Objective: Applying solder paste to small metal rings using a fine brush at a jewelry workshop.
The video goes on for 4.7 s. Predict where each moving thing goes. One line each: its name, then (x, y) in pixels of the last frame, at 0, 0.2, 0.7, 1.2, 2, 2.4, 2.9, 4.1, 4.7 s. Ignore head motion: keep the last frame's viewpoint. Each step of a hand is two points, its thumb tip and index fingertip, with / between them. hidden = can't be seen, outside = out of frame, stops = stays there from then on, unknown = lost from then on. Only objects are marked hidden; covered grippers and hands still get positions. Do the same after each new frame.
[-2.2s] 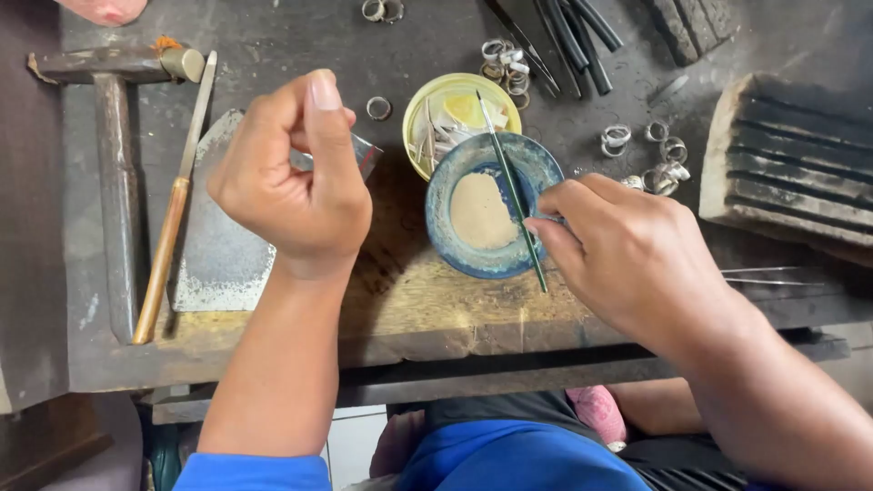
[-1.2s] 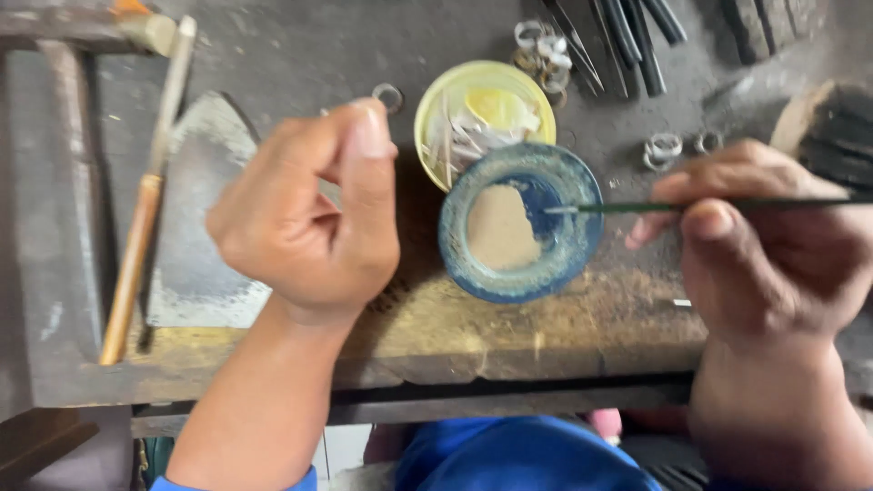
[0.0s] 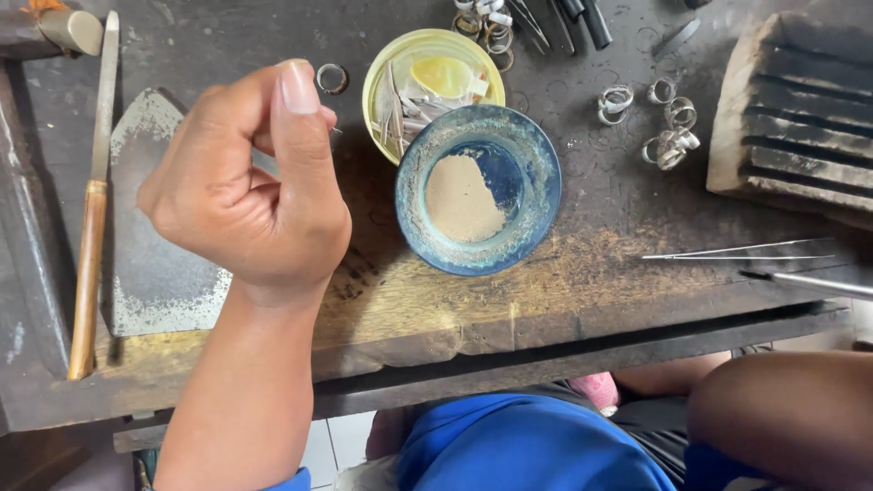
thin green paintbrush: (731, 220) (773, 274) outside outside outside outside outside outside outside
left hand: (293, 79)/(315, 91) (305, 77)/(325, 93) (302, 81)/(331, 94) (314, 85)/(335, 121) (307, 99)/(316, 111) (312, 99)/(319, 111) (316, 97)/(325, 114) (331, 97)/(340, 106) (325, 103)/(335, 116)

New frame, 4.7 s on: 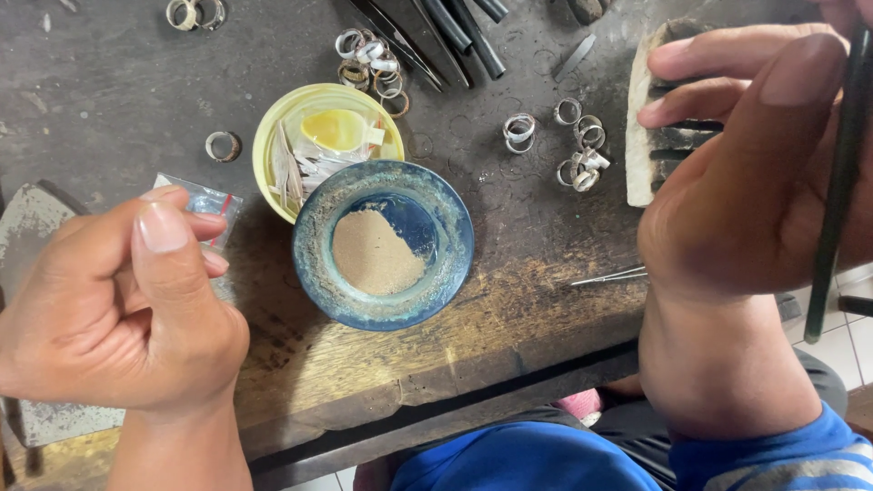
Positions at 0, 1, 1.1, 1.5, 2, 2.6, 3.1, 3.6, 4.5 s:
thin green paintbrush: (850, 123) (847, 123) (845, 124) (844, 124) (845, 128) outside outside hidden hidden
left hand: (147, 208)/(184, 207) (148, 204)/(182, 199) (148, 205)/(183, 197) (149, 206)/(188, 200) (149, 206)/(184, 202) (144, 212)/(185, 211) (144, 221)/(178, 211) (548, 241)/(526, 250) (550, 77)/(565, 96)
right hand: (825, 59)/outside (823, 59)/outside (821, 60)/outside (823, 61)/outside (821, 63)/outside outside/(786, 58) outside/(842, 45) outside (830, 89)/outside

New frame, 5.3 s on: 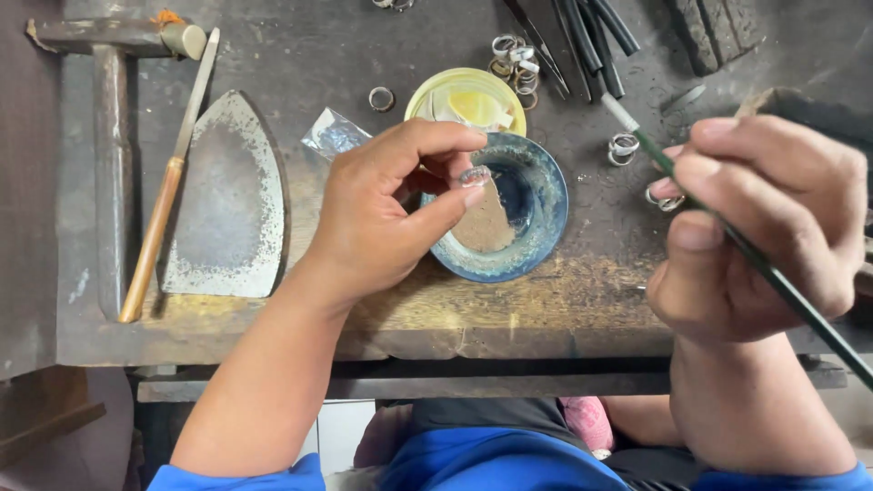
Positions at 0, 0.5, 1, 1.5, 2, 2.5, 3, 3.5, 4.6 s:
thin green paintbrush: (737, 239) (586, 215) (583, 231) (589, 226) (587, 229) (583, 230) (593, 227) (591, 235) (656, 152)
small silver ring: (473, 177) (488, 193) (499, 203) (507, 198) (507, 203) (506, 203) (511, 201) (510, 204) (468, 171)
left hand: (476, 185)/(482, 146) (480, 199)/(494, 144) (492, 210)/(501, 150) (493, 196)/(498, 184) (495, 196)/(499, 188) (497, 197)/(501, 190) (495, 201)/(504, 189) (498, 209)/(505, 185) (456, 160)/(464, 159)
right hand: (702, 220)/(690, 166) (587, 206)/(530, 180) (517, 206)/(516, 192) (523, 200)/(526, 182) (517, 206)/(528, 178) (519, 204)/(522, 189) (528, 203)/(532, 184) (524, 209)/(527, 191) (589, 175)/(586, 173)

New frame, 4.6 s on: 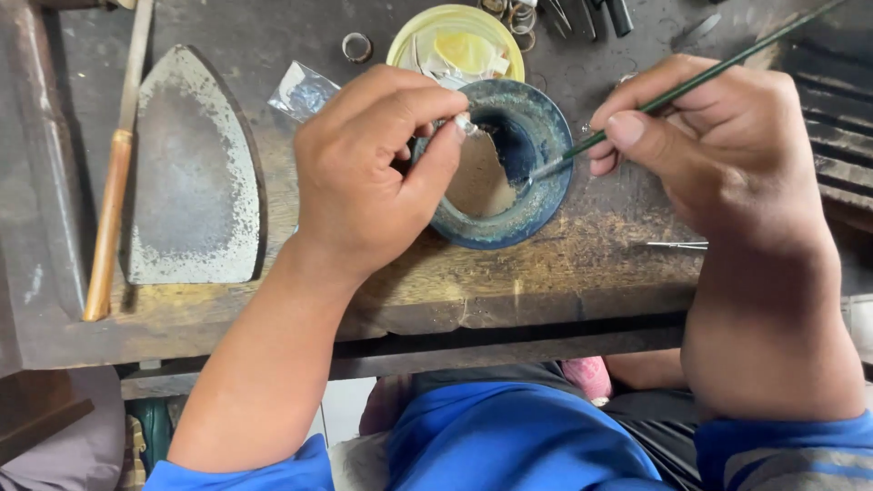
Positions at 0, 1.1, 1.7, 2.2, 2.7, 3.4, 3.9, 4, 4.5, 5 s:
thin green paintbrush: (682, 90) (706, 201) (756, 40) (731, 47) (723, 51) (633, 90) (707, 146) (725, 109) (655, 50) (644, 51)
small silver ring: (467, 125) (461, 127) (452, 110) (458, 102) (457, 111) (450, 124) (447, 139) (454, 129) stops
left hand: (452, 113)/(462, 111) (446, 116)/(451, 110) (438, 105)/(448, 100) (441, 108)/(447, 96) (444, 112)/(448, 98) (436, 105)/(454, 98) (436, 123)/(455, 114) (437, 120)/(459, 114) (439, 111)/(453, 99) (442, 108)/(457, 95)
right hand: (605, 123)/(599, 120) (597, 211)/(610, 202) (706, 41)/(700, 51) (610, 78)/(614, 85) (614, 77)/(615, 85) (585, 126)/(579, 132) (605, 153)/(608, 167) (688, 90)/(681, 122) (584, 72)/(595, 74) (580, 65)/(590, 71)

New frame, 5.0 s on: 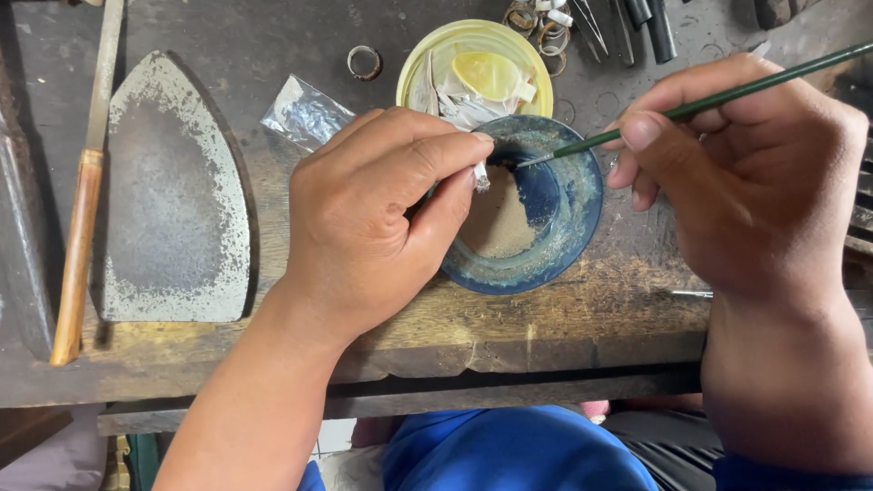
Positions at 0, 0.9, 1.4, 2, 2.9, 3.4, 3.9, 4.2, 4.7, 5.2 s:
thin green paintbrush: (703, 105) (737, 107) (753, 213) (729, 219) (712, 234) (757, 192) (754, 168) (762, 162) (742, 154) (740, 166)
small silver ring: (480, 175) (485, 172) (495, 176) (496, 186) (493, 189) (492, 182) (492, 166) stops
left hand: (465, 154)/(486, 147) (470, 162)/(483, 153) (476, 168)/(490, 161) (465, 168)/(491, 171) (469, 169)/(492, 172) (470, 168)/(495, 168) (475, 165)/(486, 161) (471, 164)/(484, 156) (475, 158)/(483, 158) (467, 156)/(481, 159)
right hand: (624, 111)/(636, 120) (653, 115)/(657, 121) (676, 206)/(709, 184) (656, 206)/(686, 189) (640, 216)/(654, 201) (686, 198)/(688, 179) (689, 179)/(685, 170) (678, 177)/(676, 172) (653, 173)/(660, 178) (674, 171)/(675, 190)

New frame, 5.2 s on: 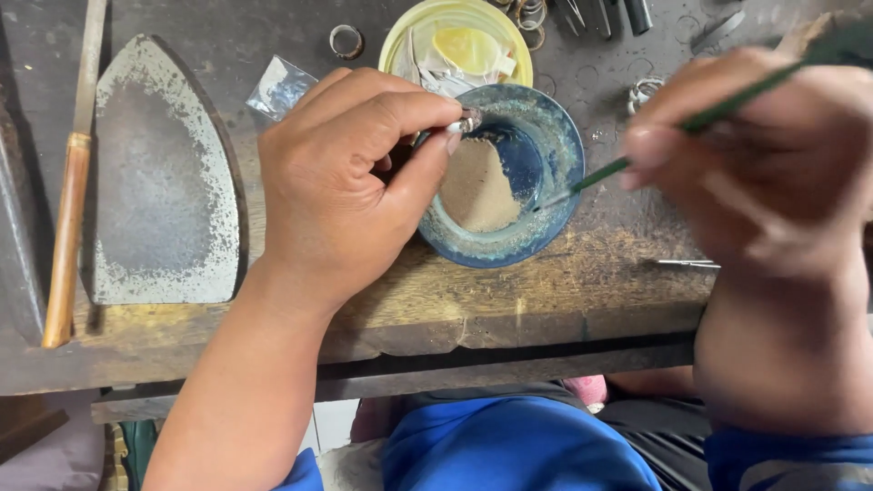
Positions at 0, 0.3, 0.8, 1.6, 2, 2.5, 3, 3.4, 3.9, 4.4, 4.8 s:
thin green paintbrush: (709, 116) (686, 83) (719, 98) (673, 69) (696, 57) (703, 57) (716, 146) (714, 158) (702, 160) (702, 160) (711, 154)
small silver ring: (465, 121) (462, 123) (468, 128) (470, 129) (470, 132) (469, 138) (478, 143) stops
left hand: (444, 119)/(455, 117) (441, 121)/(452, 115) (443, 125)/(455, 117) (448, 121)/(461, 121) (451, 123)/(462, 119) (452, 130)/(463, 123) (449, 130)/(471, 127) (443, 128)/(471, 133) (442, 131)/(471, 139) (446, 133)/(470, 138) (459, 140)/(467, 135)
right hand: (646, 124)/(650, 147) (588, 117)/(600, 132) (695, 89)/(669, 133) (609, 89)/(607, 99) (611, 81)/(610, 102) (616, 84)/(618, 99) (678, 145)/(650, 146) (642, 156)/(651, 139) (633, 156)/(647, 133) (645, 152)/(657, 135) (659, 143)/(654, 132)

